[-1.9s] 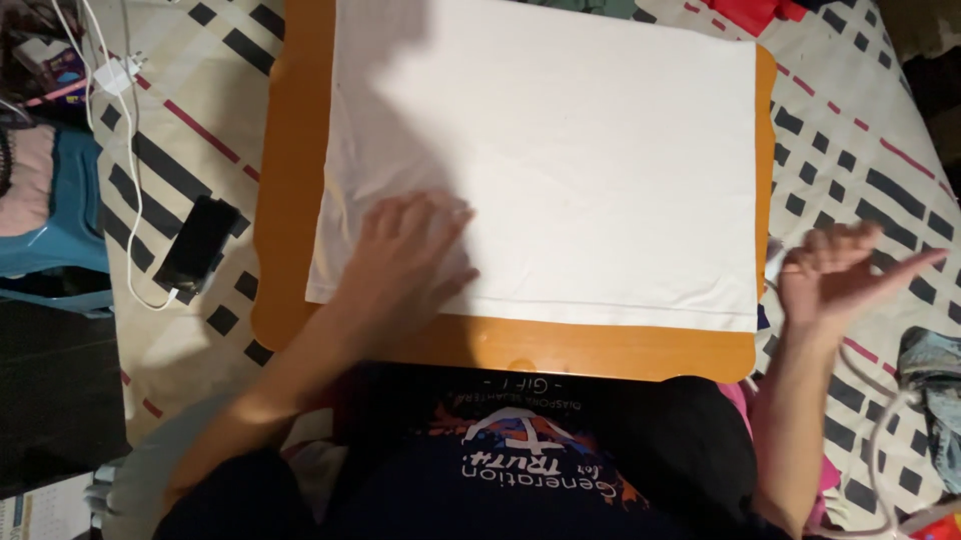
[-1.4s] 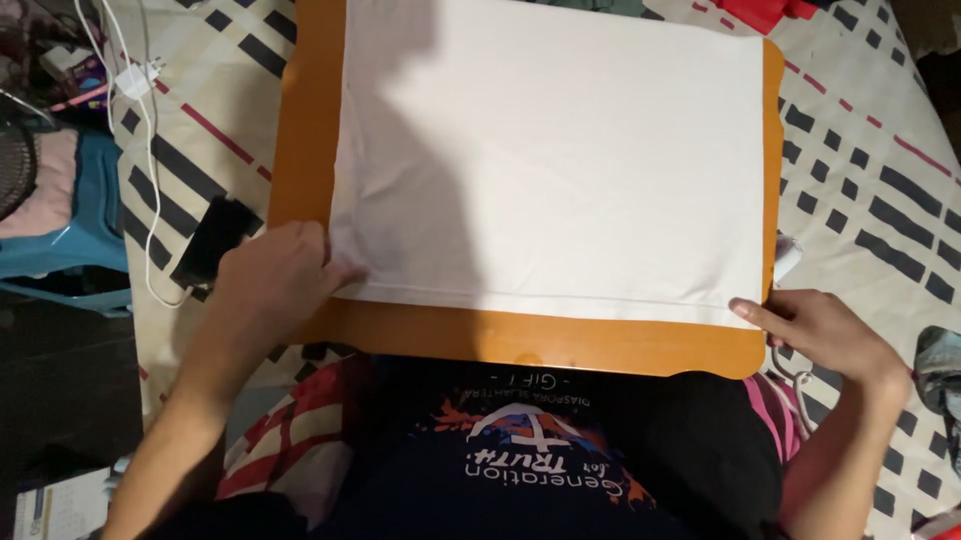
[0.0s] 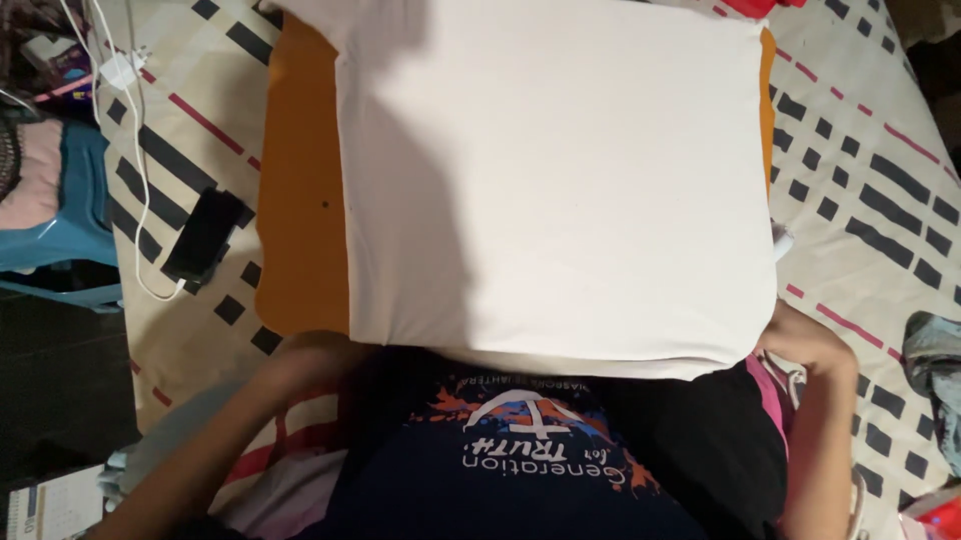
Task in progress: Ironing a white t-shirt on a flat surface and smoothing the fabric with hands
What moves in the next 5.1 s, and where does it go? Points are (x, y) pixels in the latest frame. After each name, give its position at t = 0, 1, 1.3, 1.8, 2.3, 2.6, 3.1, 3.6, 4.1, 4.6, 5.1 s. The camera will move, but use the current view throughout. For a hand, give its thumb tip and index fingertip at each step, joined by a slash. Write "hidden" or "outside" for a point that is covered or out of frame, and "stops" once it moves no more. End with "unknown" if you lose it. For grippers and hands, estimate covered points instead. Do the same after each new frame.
white t-shirt: (553, 172) (510, 186) (510, 186) (495, 204) (502, 207) (487, 213) (488, 221) (485, 224) (475, 212) stops
left hand: (376, 362)/(355, 375) (292, 172)/(309, 177) (208, 80)/(270, 92) (202, 187)/(178, 164) (436, 169)/(437, 102) (387, 193)/(359, 118) (579, 155)/(577, 87) (621, 153)/(630, 86) (581, 138)/(588, 73) (579, 124)/(567, 48) (573, 124)/(560, 48)
right hand: (750, 350)/(724, 315) (732, 260)/(728, 252) (822, 120)/(769, 141) (786, 106)/(794, 120) (649, 95)/(660, 44) (651, 87)/(673, 34) (631, 84)/(648, 29) (653, 80)/(685, 19) (670, 144)/(716, 39) (629, 68)/(641, 23) (586, 95)/(581, 45)

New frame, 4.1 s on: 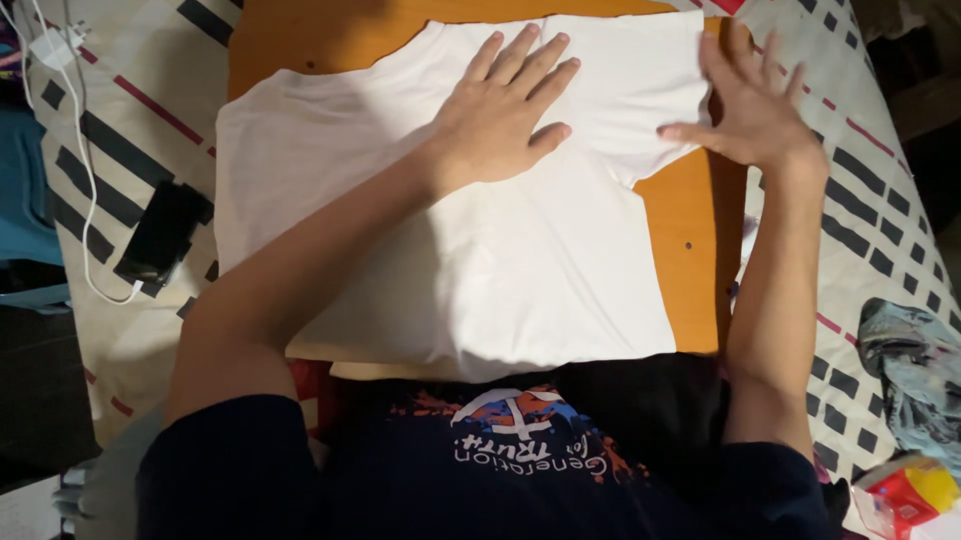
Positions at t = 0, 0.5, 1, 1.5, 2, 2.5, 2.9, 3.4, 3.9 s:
left hand: (566, 129)/(573, 61) (564, 114)/(551, 33) (558, 114)/(545, 34) (563, 114)/(557, 32) stops
right hand: (657, 137)/(702, 29) (616, 57)/(627, 9) (572, 84)/(566, 31) (569, 121)/(574, 50) (578, 173)/(576, 77) (654, 148)/(671, 69) (743, 225)/(759, 213) (735, 230)/(757, 229) (745, 235)/(743, 250)

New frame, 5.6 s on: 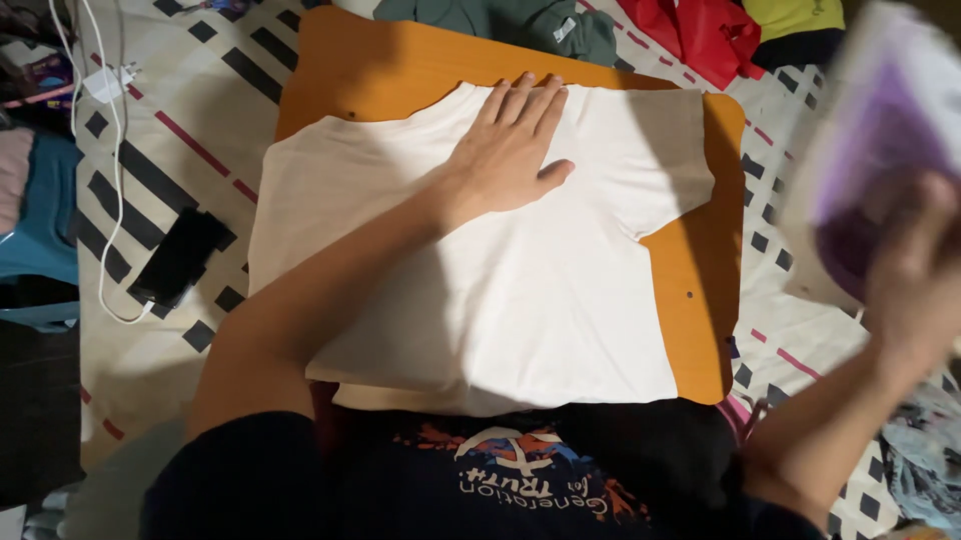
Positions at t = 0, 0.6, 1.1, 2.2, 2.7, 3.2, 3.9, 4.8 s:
purple and white iron: (871, 158) (636, 146) (641, 149) (656, 175) (647, 166) (642, 168) (644, 194) (666, 171)
left hand: (570, 165)/(562, 89) (566, 156)/(553, 87) (565, 159)/(558, 96) (566, 159)/(553, 94) (563, 159)/(560, 100) (562, 158)/(561, 99) (564, 159)/(563, 100) (564, 159)/(572, 109)
right hand: (938, 185)/(917, 184) (629, 99)/(633, 63) (643, 107)/(639, 72) (653, 149)/(644, 107) (634, 124)/(646, 89) (634, 126)/(647, 90) (633, 161)/(647, 127) (655, 130)/(661, 85)

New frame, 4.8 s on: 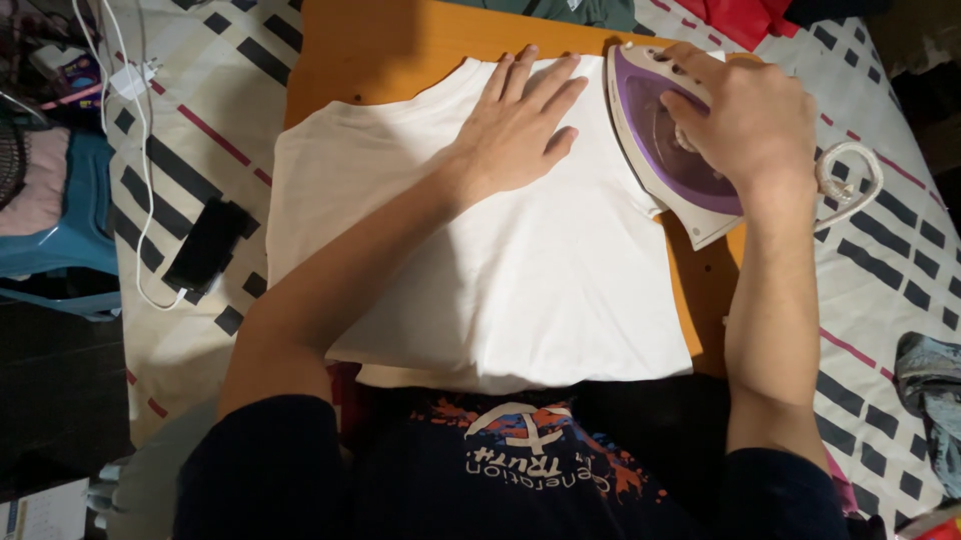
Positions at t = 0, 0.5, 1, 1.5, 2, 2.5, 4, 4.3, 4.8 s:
purple and white iron: (682, 138) (754, 140) (806, 136) (681, 151) (691, 148) (699, 134) (691, 171) (693, 166) (695, 149)
right hand: (670, 95)/(675, 46) (739, 93)/(763, 43) (797, 92)/(821, 44) (672, 117)/(667, 71) (680, 115)/(668, 74) (687, 93)/(700, 51) (679, 149)/(671, 104) (681, 136)/(675, 100) (676, 117)/(682, 70)

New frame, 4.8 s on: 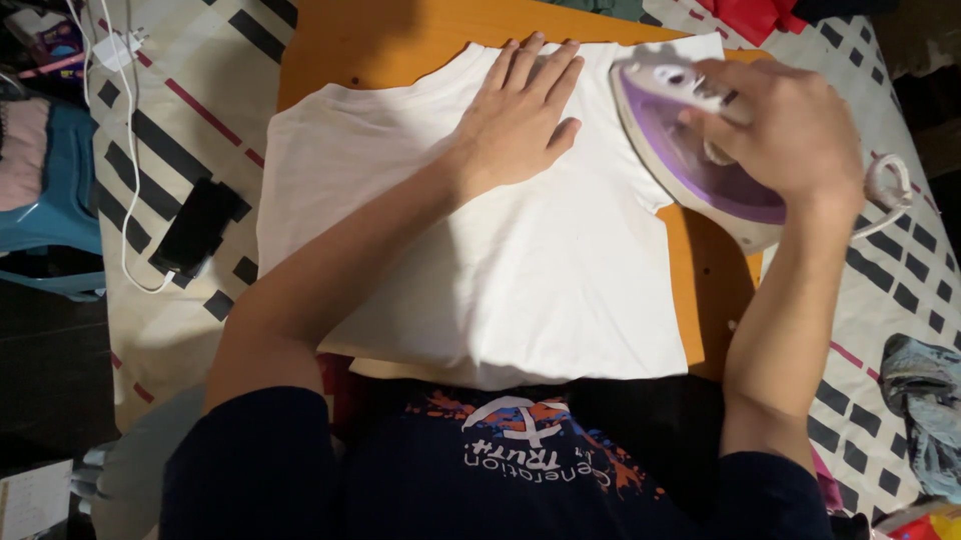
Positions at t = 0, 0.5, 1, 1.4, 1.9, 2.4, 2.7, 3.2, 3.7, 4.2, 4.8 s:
purple and white iron: (706, 147) (715, 132) (738, 124) (780, 123) (817, 122) (805, 146) (757, 171) (714, 155) (715, 141) (745, 129) (790, 149)
left hand: (577, 122)/(577, 59) (576, 122)/(577, 59) (576, 122)/(576, 59) (580, 117)/(576, 61) (683, 58)/(661, 45) (681, 46)/(690, 42) (708, 60)/(703, 44) (733, 44)/(723, 43) unknown
right hand: (688, 113)/(697, 64) (701, 81)/(729, 42) (727, 61)/(760, 32) (779, 60)/(815, 36) (836, 49)/(865, 43) (815, 83)/(838, 47) (752, 118)/(761, 82) (700, 110)/(721, 69) (707, 88)/(730, 62) (740, 69)/(770, 44) (780, 97)/(810, 60)

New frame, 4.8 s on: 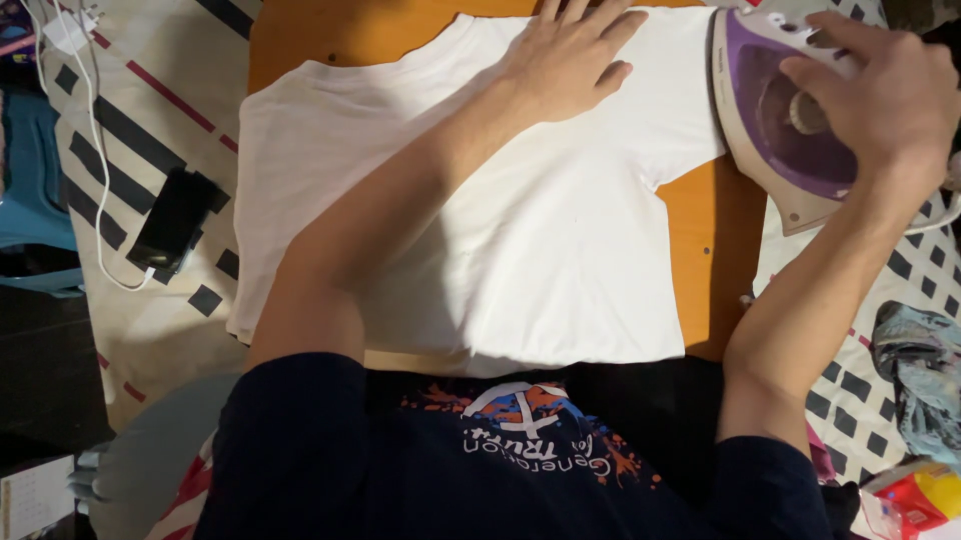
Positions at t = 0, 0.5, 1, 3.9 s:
left hand: (629, 66)/(639, 12) (628, 63)/(640, 13) (625, 64)/(636, 12) (768, 496)/(844, 482)

